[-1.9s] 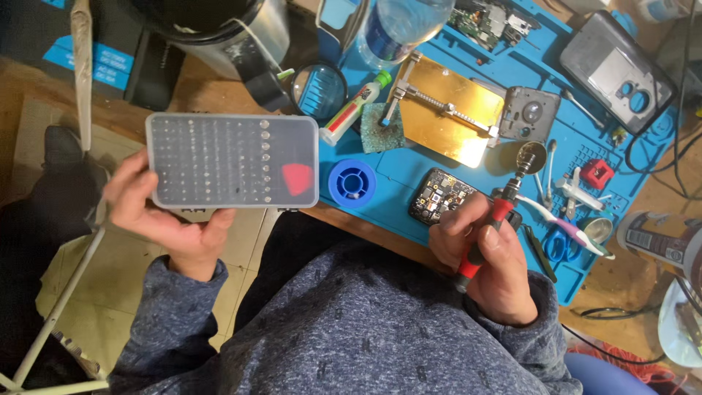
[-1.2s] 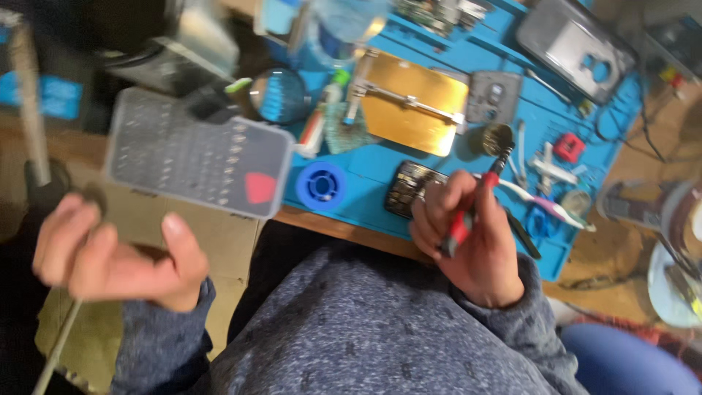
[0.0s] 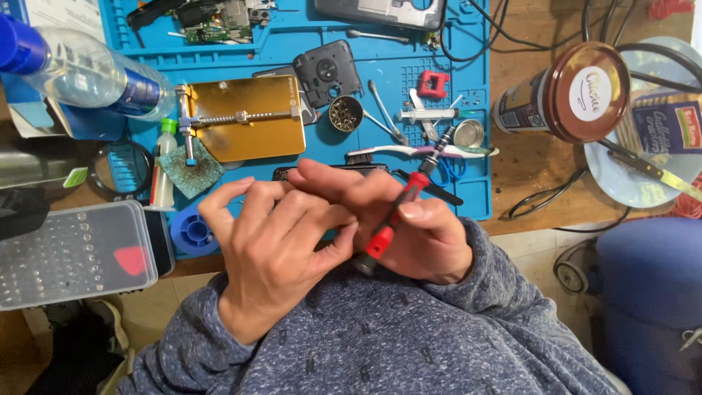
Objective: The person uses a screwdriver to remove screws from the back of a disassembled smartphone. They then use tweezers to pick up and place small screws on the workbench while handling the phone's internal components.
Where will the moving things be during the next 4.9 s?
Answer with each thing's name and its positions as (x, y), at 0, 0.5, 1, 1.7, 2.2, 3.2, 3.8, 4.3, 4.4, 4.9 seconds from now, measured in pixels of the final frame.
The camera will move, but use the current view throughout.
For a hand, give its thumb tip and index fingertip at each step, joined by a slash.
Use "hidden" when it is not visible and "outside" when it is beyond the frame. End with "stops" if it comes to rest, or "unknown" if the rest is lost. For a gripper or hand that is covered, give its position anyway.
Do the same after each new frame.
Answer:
red and black screwdriver: (400, 205) (382, 213) (384, 211) (489, 206) (449, 213) (464, 190) (487, 192) (471, 220) (470, 220) (463, 217)
small metal screwdriver bit: hidden hidden (350, 258) (375, 219) (412, 209) (426, 198) stops
small metal screwdriver bit: hidden hidden hidden (398, 188) (398, 188) hidden hidden (384, 210) (383, 210) (380, 205)
left hand: (348, 200)/(339, 220) (330, 259)/(324, 255) (340, 252)/(334, 245) (365, 215)/(366, 214) (409, 194)/(397, 206) (372, 177)/(376, 198) (383, 183)/(375, 213) (369, 187)/(361, 207) (370, 184)/(361, 208) (367, 175)/(352, 209)
right hand: (408, 211)/(350, 195) (351, 245)/(335, 237) (352, 245)/(347, 244) (425, 213)/(430, 194) (429, 210)/(425, 209) (462, 204)/(468, 178) (514, 207)/(523, 196) (496, 217)/(510, 211) (495, 217)/(510, 211) (486, 214)/(503, 213)

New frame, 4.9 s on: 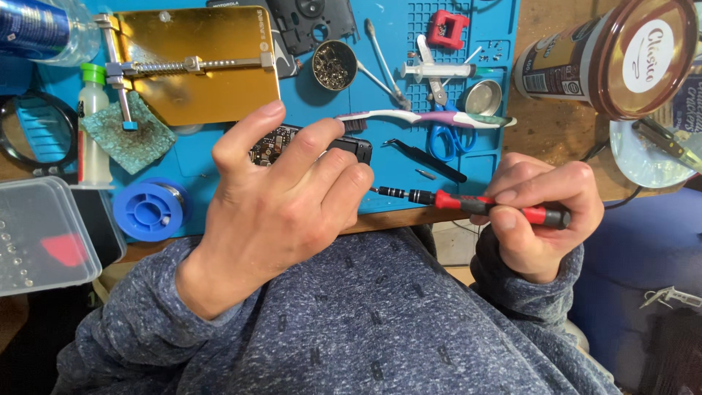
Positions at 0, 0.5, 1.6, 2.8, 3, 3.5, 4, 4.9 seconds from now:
red and black screwdriver: (469, 204) (461, 203) (469, 201) (498, 137) (509, 129) (418, 162) (489, 134) (484, 175)
opened black smartphone: (309, 149) (312, 152) (311, 145) (295, 166) (293, 172) (303, 196) (320, 145) (243, 141)
small metal screwdriver bit: (373, 190) (371, 186) (370, 187) hidden hidden hidden (541, 28) (411, 181)
left hand: (358, 151)/(338, 193) (348, 146)/(336, 191) (331, 154)/(346, 181) (294, 194)/(307, 110) (289, 197)/(302, 120) (279, 184)/(301, 196) (280, 268)/(184, 244) (200, 142)/(329, 103)
right hand: (498, 205)/(517, 201) (486, 206)/(504, 202) (506, 200)/(524, 190) (495, 172)/(519, 125) (460, 162)/(487, 145) (371, 188)/(416, 176) (416, 169)/(463, 160) (471, 187)/(506, 162)

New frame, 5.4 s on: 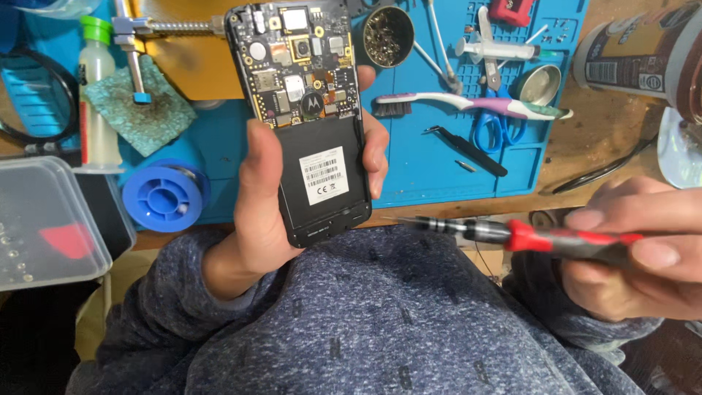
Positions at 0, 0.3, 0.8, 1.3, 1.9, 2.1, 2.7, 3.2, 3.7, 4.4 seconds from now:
red and black screwdriver: (537, 239) (517, 232) (506, 233) (503, 231) (484, 230) (480, 229) (484, 231) (496, 224) (466, 206) (453, 204)
opened black smartphone: (304, 121) (313, 124) (321, 127) (320, 129) (319, 126) (314, 124) (319, 127) (325, 137) (318, 124) (308, 120)
small metal screwdriver bit: (404, 219) (393, 194) (386, 208) (383, 208) (376, 199) (373, 198) (378, 197) (384, 198) (363, 182) (355, 182)
left hand: (252, 130)/(374, 78) (275, 145)/(363, 58) (290, 152)/(373, 66) (294, 151)/(374, 67) (302, 158)/(367, 65) (300, 157)/(362, 63) (308, 151)/(367, 64) (319, 164)/(365, 65) (312, 146)/(363, 57) (300, 143)/(356, 58)
right hand: (572, 262)/(653, 248) (549, 276)/(613, 253) (543, 262)/(613, 247) (538, 263)/(602, 244) (503, 260)/(544, 252) (497, 257)/(521, 246) (493, 255)/(553, 249) (495, 258)/(552, 217) (470, 228)/(502, 219) (473, 233)/(499, 200)

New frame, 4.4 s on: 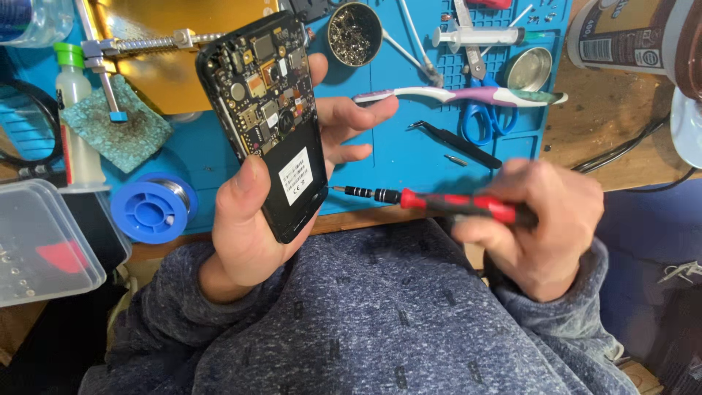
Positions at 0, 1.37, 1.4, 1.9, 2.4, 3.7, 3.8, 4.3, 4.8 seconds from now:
opened black smartphone: (272, 134) (265, 143) (264, 143) (259, 142) (265, 146) (265, 137) stops
right hand: (458, 234)/(489, 198) (435, 239)/(461, 191) (431, 240)/(454, 189) (441, 228)/(480, 190) (458, 219)/(477, 185) (443, 228)/(469, 206) (445, 227)/(476, 199) (447, 226)/(484, 195) (456, 229)/(480, 205)

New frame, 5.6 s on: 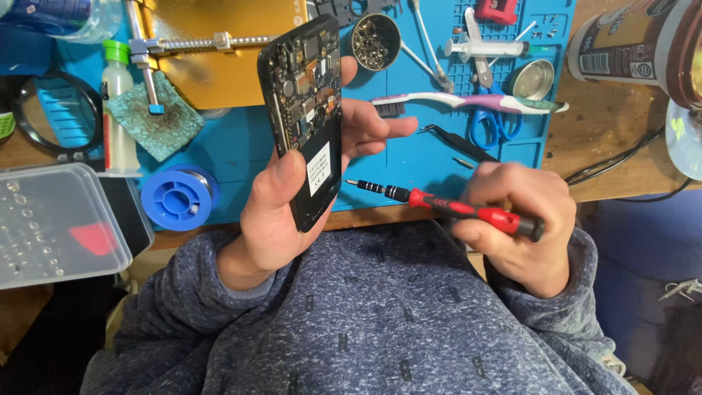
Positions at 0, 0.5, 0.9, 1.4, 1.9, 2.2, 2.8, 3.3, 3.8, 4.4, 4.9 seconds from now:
red and black screwdriver: (445, 205) (508, 240) (574, 216) (656, 192) (638, 116) (584, 120) (574, 98) (589, 103) (658, 111) (615, 176) (611, 181)
opened black smartphone: (306, 127) (300, 156) (387, 202) (330, 172) (368, 154) (367, 159) (438, 78) stops
small metal screwdriver bit: (352, 182) (390, 219) (437, 186) (515, 132) outside (541, 23) (526, 7) (526, 11) (533, 43) (458, 140) (457, 147)
left hand: (291, 154)/(350, 72) (284, 209)/(338, 144) (333, 287)/(360, 227) (329, 182)/(299, 120) (338, 159)/(332, 74) (333, 164)/(325, 87) (425, 132)/(448, 118) (424, 168)/(440, 147) (445, 136)/(449, 121) (483, 142)/(468, 106) (476, 133)/(473, 113)
right hand: (455, 229)/(479, 216) (541, 251)/(570, 224) (637, 206)/(593, 211) outside (645, 157)/(676, 145) (579, 148)/(602, 139) (570, 129)/(594, 115) (593, 133)/(606, 123) outside (680, 215)/(682, 178) (674, 225)/(681, 184)

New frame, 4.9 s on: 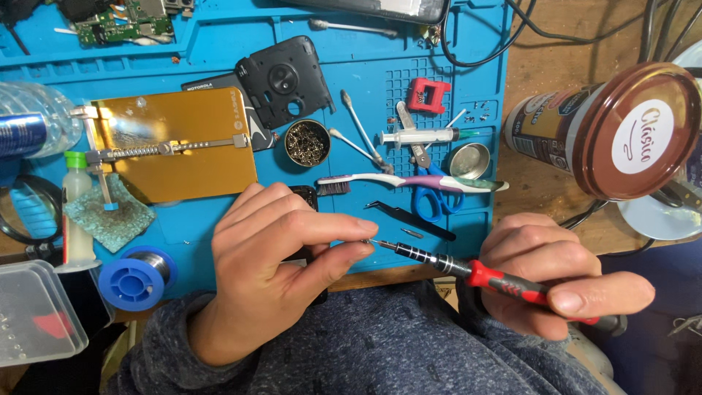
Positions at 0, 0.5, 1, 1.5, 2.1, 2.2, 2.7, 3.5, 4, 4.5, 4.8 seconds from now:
red and black screwdriver: (507, 284) (516, 286) (509, 291) (497, 292) (531, 277) (528, 275) (529, 267) (522, 233) (513, 266) (460, 250) (447, 237)
small metal screwdriver bit: (374, 242) (383, 244) (378, 250) (373, 252) (410, 231) (410, 229) (409, 218) (438, 148) (516, 156) (461, 162) (441, 150)
left hand: (372, 245)/(370, 226) (368, 246)/(368, 233) (372, 250)/(371, 235) (364, 251)/(363, 240) (339, 200)/(337, 254) (337, 196)/(339, 250) (342, 191)/(351, 239) (275, 382)/(235, 350) (271, 374)/(234, 355) (267, 371)/(250, 348) (269, 365)/(252, 342)
right hand: (555, 337)/(565, 294) (569, 340)/(576, 297) (563, 341)/(571, 301) (533, 346)/(559, 307) (584, 333)/(591, 292) (584, 332)/(592, 291) (583, 318)/(587, 279) (538, 260)/(532, 248) (485, 269)/(476, 285) (429, 245)/(428, 267) (418, 241)/(420, 257)

